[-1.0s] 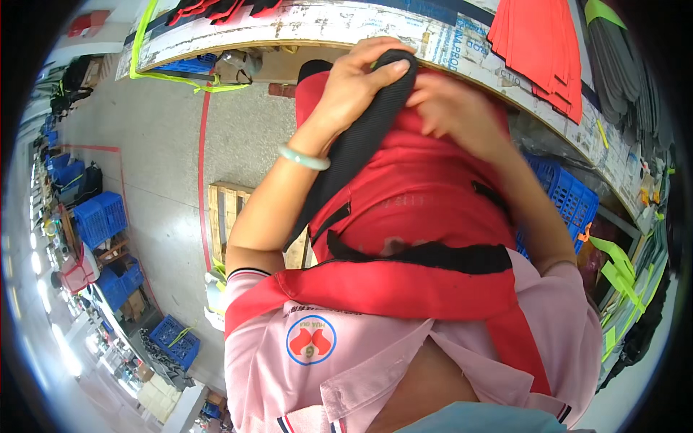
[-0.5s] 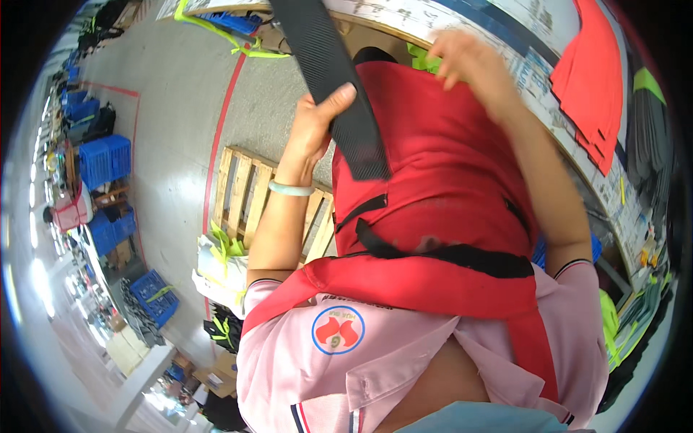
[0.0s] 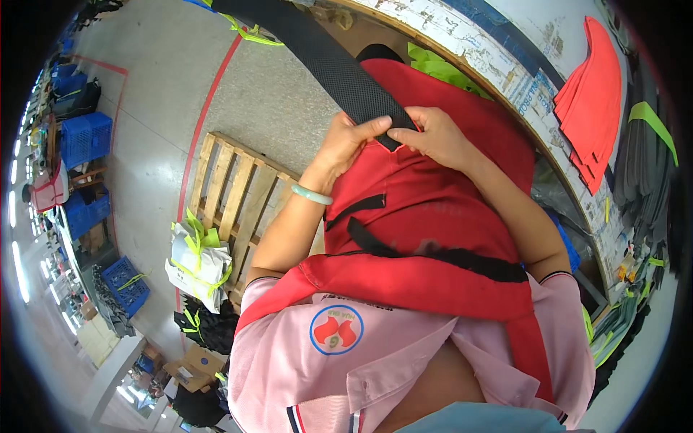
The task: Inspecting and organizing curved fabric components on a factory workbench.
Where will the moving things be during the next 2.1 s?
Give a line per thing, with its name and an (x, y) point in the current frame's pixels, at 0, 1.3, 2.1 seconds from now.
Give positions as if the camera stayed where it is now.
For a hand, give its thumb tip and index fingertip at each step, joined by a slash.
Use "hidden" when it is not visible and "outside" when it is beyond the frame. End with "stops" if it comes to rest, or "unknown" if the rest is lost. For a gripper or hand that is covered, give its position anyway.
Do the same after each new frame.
long curved black mesh strap: (323, 60) (333, 70) (352, 105)
left hand: (384, 115)/(387, 110) (364, 67)/(381, 66) (245, 84)/(254, 84)
right hand: (394, 130)/(398, 133) (438, 102)/(432, 97) (454, 136)/(446, 122)

